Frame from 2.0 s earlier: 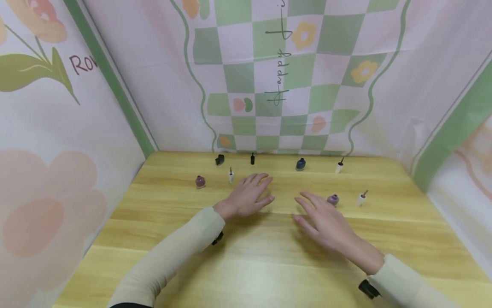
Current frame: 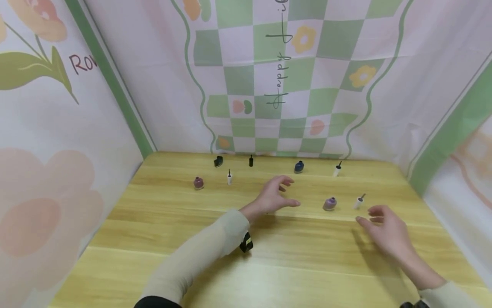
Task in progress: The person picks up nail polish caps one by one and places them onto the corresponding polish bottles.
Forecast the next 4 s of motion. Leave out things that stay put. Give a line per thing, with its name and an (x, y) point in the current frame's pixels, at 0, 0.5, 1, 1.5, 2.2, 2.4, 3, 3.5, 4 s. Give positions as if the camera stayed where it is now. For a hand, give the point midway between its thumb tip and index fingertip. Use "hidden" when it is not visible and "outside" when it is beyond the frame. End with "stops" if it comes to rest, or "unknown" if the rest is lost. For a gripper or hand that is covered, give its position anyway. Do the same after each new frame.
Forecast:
left hand: (307, 192) (314, 192) (324, 195) (329, 198) (334, 201) (336, 201) (338, 204) (341, 205) (342, 205)
right hand: (373, 214) (380, 206) (375, 202) (373, 201) (369, 200) stops

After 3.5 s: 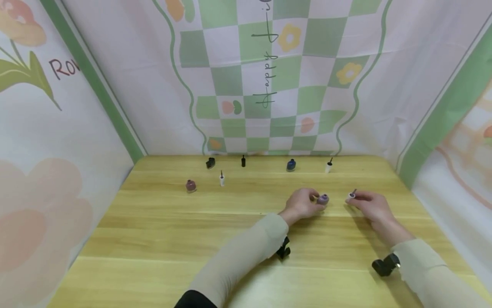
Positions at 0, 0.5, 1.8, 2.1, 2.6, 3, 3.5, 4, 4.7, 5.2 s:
purple nail polish bottle: (322, 200) (323, 200) (315, 199) (311, 198) (305, 198) (297, 192) (285, 193) (276, 193) (265, 195) (262, 194)
white brush cap: (351, 197) (350, 197) (345, 199) (344, 199) (338, 198) (335, 197) (327, 193) (321, 192) (315, 188) (309, 189)
left hand: (333, 202) (334, 201) (328, 202) (325, 201) (319, 201) (312, 197) (299, 196) (289, 195) (279, 197) (276, 195)
right hand: (360, 196) (360, 196) (353, 200) (352, 200) (347, 200) (344, 199) (337, 195) (331, 194) (325, 191) (320, 191)

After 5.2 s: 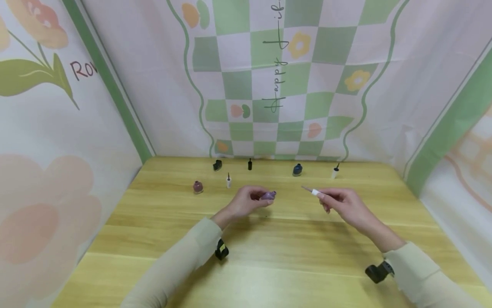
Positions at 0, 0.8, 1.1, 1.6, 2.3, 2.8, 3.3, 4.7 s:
white brush cap: (316, 193) (308, 193) (306, 191) (303, 192) (299, 195) (297, 195) (296, 195) (291, 196)
left hand: (282, 198) (284, 202) (285, 202) (286, 203) (286, 204) (285, 204) (286, 205) (289, 206)
right hand: (327, 195) (318, 191) (316, 191) (313, 193) (308, 194) (307, 195) (306, 196) (300, 197)

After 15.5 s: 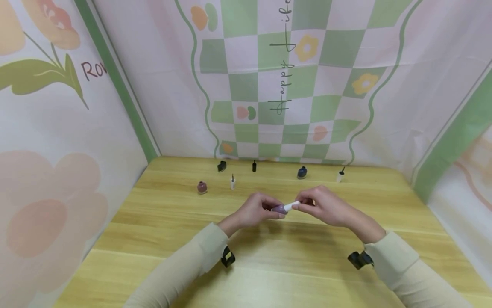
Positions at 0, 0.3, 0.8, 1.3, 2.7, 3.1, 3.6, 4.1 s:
purple nail polish bottle: (280, 210) (281, 209) (285, 209) (291, 211) (319, 205) (335, 204) (351, 207) (354, 213)
white brush cap: (291, 205) (292, 205) (294, 204) (299, 204) (324, 196) (339, 197) (355, 201) (359, 204)
left hand: (295, 214) (296, 213) (300, 212) (305, 214) (331, 206) (347, 205) (361, 208) (365, 212)
right hand: (304, 209) (304, 208) (306, 204) (309, 203) (335, 195) (351, 195) (367, 199) (371, 204)

